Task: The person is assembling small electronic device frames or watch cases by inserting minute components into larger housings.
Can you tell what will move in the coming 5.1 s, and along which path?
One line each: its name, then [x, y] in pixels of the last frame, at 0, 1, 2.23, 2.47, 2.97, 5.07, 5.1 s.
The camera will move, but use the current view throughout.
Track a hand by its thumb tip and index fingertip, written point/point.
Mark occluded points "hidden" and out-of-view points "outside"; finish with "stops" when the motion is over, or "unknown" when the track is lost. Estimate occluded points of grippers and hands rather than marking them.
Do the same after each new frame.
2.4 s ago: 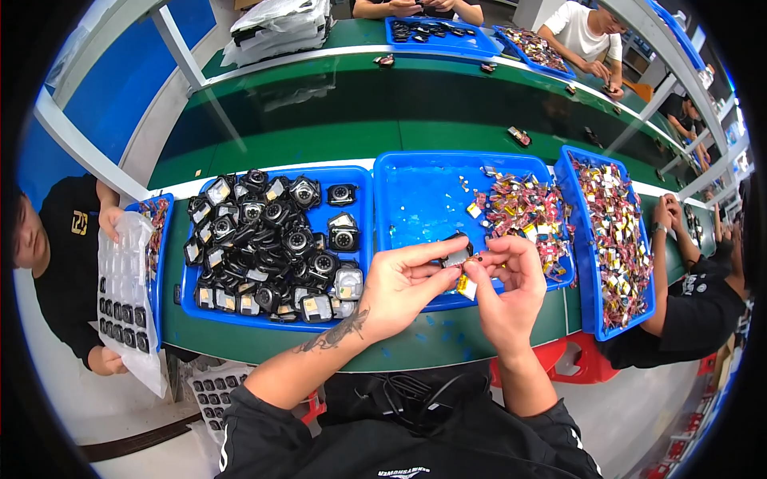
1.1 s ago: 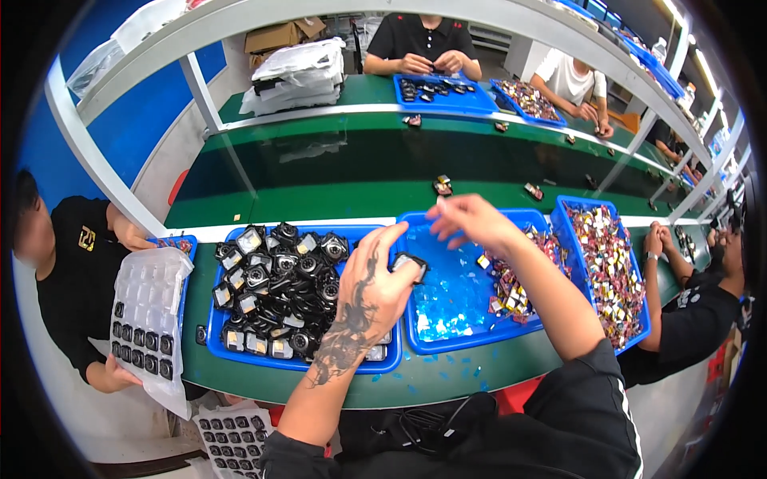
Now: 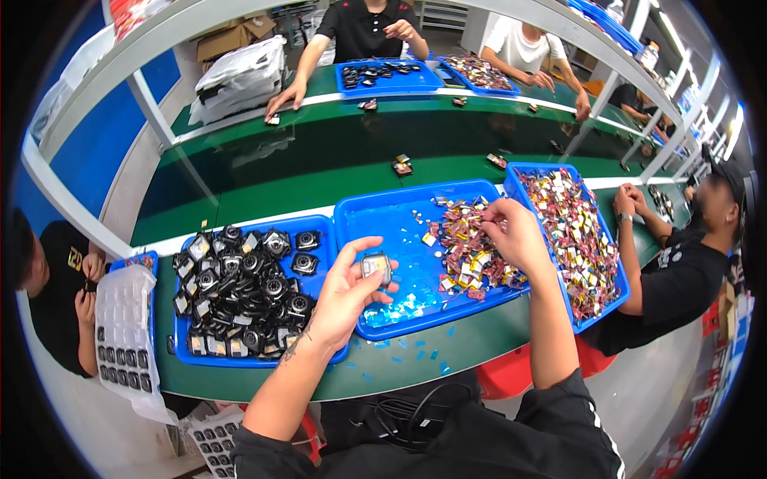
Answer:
black watch case: [375, 268] [387, 271] [383, 264] [371, 265] [385, 262] [393, 275] [394, 275]
small battery with wired components: [485, 224] [405, 294] [393, 270] [388, 291] [388, 286] [410, 286] [411, 287]
left hand: [384, 270]/[386, 249] [417, 302]/[415, 291] [400, 273]/[401, 246] [399, 279]/[401, 256] [392, 274]/[383, 229] [397, 297]/[411, 275] [397, 297]/[410, 276]
right hand: [486, 224]/[490, 218] [427, 288]/[427, 280] [417, 268]/[413, 257] [410, 274]/[406, 265] [415, 275]/[411, 264] [430, 287]/[431, 279] [430, 289]/[432, 280]

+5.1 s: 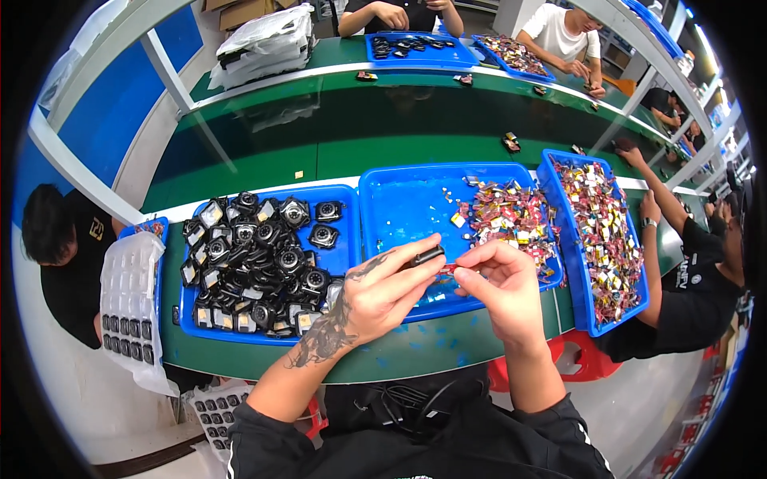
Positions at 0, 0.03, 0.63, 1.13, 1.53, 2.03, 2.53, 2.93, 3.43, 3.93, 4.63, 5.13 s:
black watch case: [425, 256] [426, 257] [437, 257] [434, 256] [430, 256] [406, 139] [413, 145] stops
black watch case: [324, 236] [324, 236] [324, 236] [324, 236] [324, 236] [325, 220] [328, 202] [345, 208] [389, 247] [394, 253] [411, 274] [422, 291]
small battery with wired components: [447, 272] [448, 272] [456, 249] [444, 260] [435, 252] [403, 129] [408, 136] stops
small battery with wired components: hidden hidden hidden hidden hidden [388, 275] [388, 275] [395, 264] [428, 267] [427, 277] [434, 284] [441, 294]
left hand: [423, 279]/[441, 257] [424, 280]/[440, 258] [435, 277]/[441, 245] [432, 275]/[434, 227] [436, 273]/[430, 239] [334, 242]/[331, 219] [337, 209]/[321, 183] [344, 207]/[351, 182] [426, 282]/[432, 251] [430, 288]/[425, 272] [431, 298]/[428, 285] [428, 304]/[430, 296]
right hand: [459, 272]/[461, 263] [459, 274]/[462, 265] [456, 276]/[469, 250] [449, 270]/[468, 232] [447, 266]/[463, 234] [410, 149]/[423, 126] [418, 164]/[416, 161] [401, 277]/[407, 266] [435, 259]/[434, 270] [432, 275]/[432, 268] [434, 276]/[433, 283] [440, 271]/[442, 279]

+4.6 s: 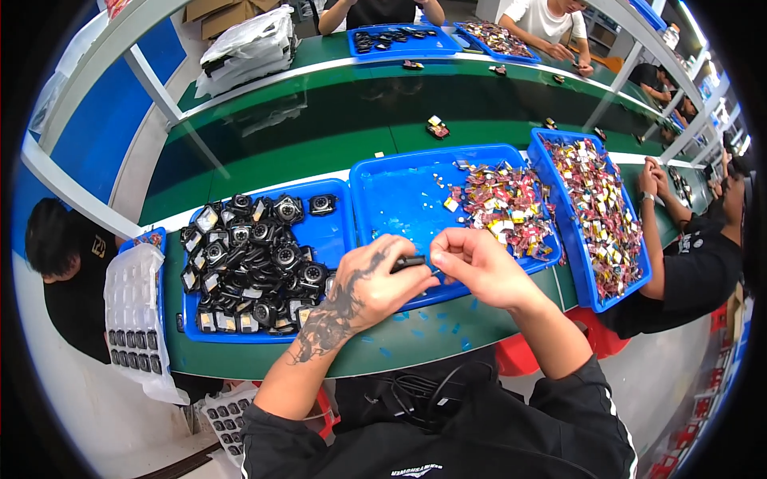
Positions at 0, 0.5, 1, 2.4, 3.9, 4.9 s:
black watch case: [407, 262] [419, 279] [406, 251] [435, 242] [435, 246] [439, 253]
small battery with wired components: [431, 271] [440, 281] [431, 268] [442, 277] [441, 272] [445, 283]
left hand: [430, 285]/[425, 272] [427, 292]/[428, 283] [424, 262]/[429, 231] [424, 262]/[435, 231] [426, 272]/[445, 250] [439, 270]/[444, 264]
right hand: [431, 263]/[430, 270] [437, 258]/[440, 266] [459, 241]/[449, 237] [444, 259]/[446, 253] [452, 273]/[452, 262] [455, 272]/[465, 252]

